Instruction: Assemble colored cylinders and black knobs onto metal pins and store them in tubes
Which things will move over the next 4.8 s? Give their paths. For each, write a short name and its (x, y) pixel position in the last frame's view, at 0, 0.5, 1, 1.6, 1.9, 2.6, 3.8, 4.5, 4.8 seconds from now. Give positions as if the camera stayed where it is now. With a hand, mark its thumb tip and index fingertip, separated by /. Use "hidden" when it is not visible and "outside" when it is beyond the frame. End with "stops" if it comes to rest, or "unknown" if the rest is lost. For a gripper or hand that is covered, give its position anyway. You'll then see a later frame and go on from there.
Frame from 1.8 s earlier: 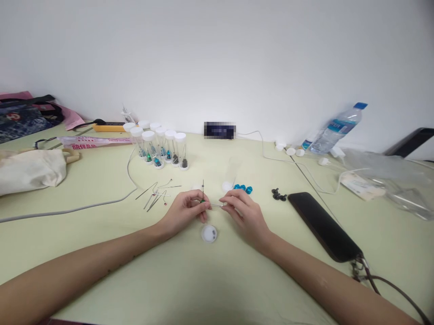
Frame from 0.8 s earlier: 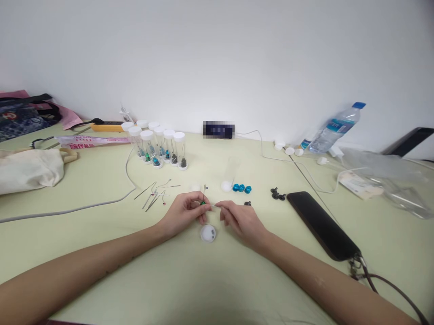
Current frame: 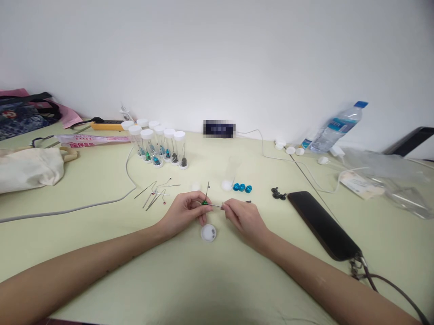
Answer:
green cylinder with metal pin: (204, 203) (206, 203) (206, 200) (207, 200) (208, 202) (217, 195) (219, 193) stops
small metal hex key: (216, 207) (217, 205) (247, 155) (235, 173) (229, 181) stops
black knob: (248, 201) (248, 201) (248, 201) (248, 201) (248, 201) hidden (232, 192) (232, 194) (231, 196)
left hand: (213, 207)/(212, 207) (212, 207)/(212, 206) (212, 201)/(216, 203) (214, 202)/(214, 203) (215, 208)/(212, 205) (225, 199)/(224, 195) (223, 198)/(222, 191) (224, 200)/(223, 193) (223, 200)/(223, 195)
right hand: (226, 205)/(228, 217) (226, 204)/(225, 213) (260, 149)/(254, 148) (246, 153)/(242, 152) (255, 186)/(253, 186) (239, 192)/(241, 199) (233, 198)/(228, 192) (230, 200)/(234, 200) (230, 202)/(230, 199)

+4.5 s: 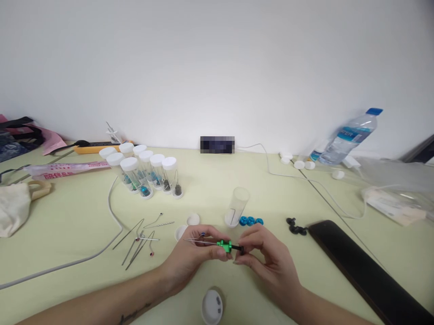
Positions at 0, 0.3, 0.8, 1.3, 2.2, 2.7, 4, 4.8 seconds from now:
left hand: (229, 255)/(227, 241) (228, 256)/(227, 245) (229, 257)/(228, 245) (230, 261)/(228, 247) (225, 249)/(224, 242) stops
right hand: (238, 253)/(242, 254) (238, 255)/(238, 255) (237, 258)/(238, 255) (240, 254)/(235, 242) (248, 251)/(234, 244) (253, 247)/(236, 241) (253, 247)/(233, 240) (253, 248)/(232, 238)

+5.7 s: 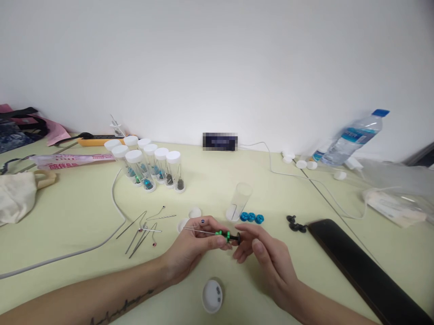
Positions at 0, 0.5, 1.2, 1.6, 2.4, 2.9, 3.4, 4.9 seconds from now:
right hand: (254, 241)/(237, 231) (254, 241)/(238, 231) (256, 239)/(238, 233) (257, 238)/(238, 231) (255, 238)/(237, 232) (258, 238)/(238, 231) (264, 238)/(240, 233) (258, 239)/(237, 233)

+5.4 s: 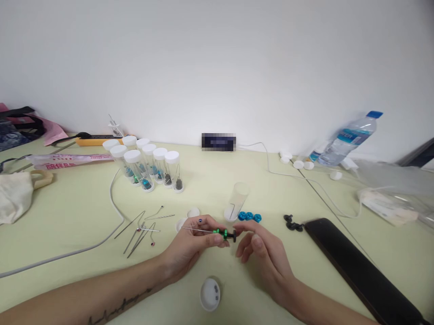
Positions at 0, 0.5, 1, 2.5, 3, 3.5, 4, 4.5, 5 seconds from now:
right hand: (253, 236)/(233, 230) (252, 235)/(234, 228) (251, 236)/(234, 227) (249, 234)/(231, 231) (250, 234)/(230, 229) (251, 233)/(233, 228) (251, 234)/(233, 243) (252, 233)/(232, 227) (251, 236)/(230, 233)

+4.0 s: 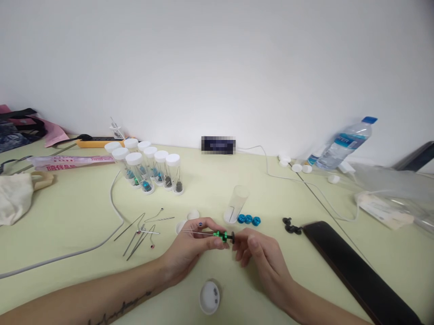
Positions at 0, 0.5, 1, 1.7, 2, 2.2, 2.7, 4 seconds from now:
right hand: (250, 236)/(232, 245) (251, 236)/(231, 230) (251, 238)/(230, 235) (248, 239)/(229, 230) (251, 238)/(233, 225) (251, 236)/(231, 231) stops

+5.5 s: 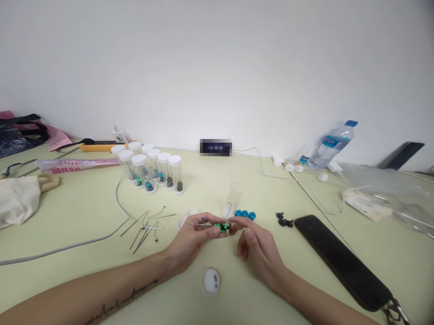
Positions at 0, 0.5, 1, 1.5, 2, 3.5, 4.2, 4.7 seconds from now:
right hand: (246, 229)/(229, 221) (247, 228)/(230, 224) (247, 229)/(229, 225) (245, 229)/(228, 224) (245, 229)/(229, 223) (243, 229)/(228, 229) (245, 226)/(230, 228) (243, 227)/(229, 238)

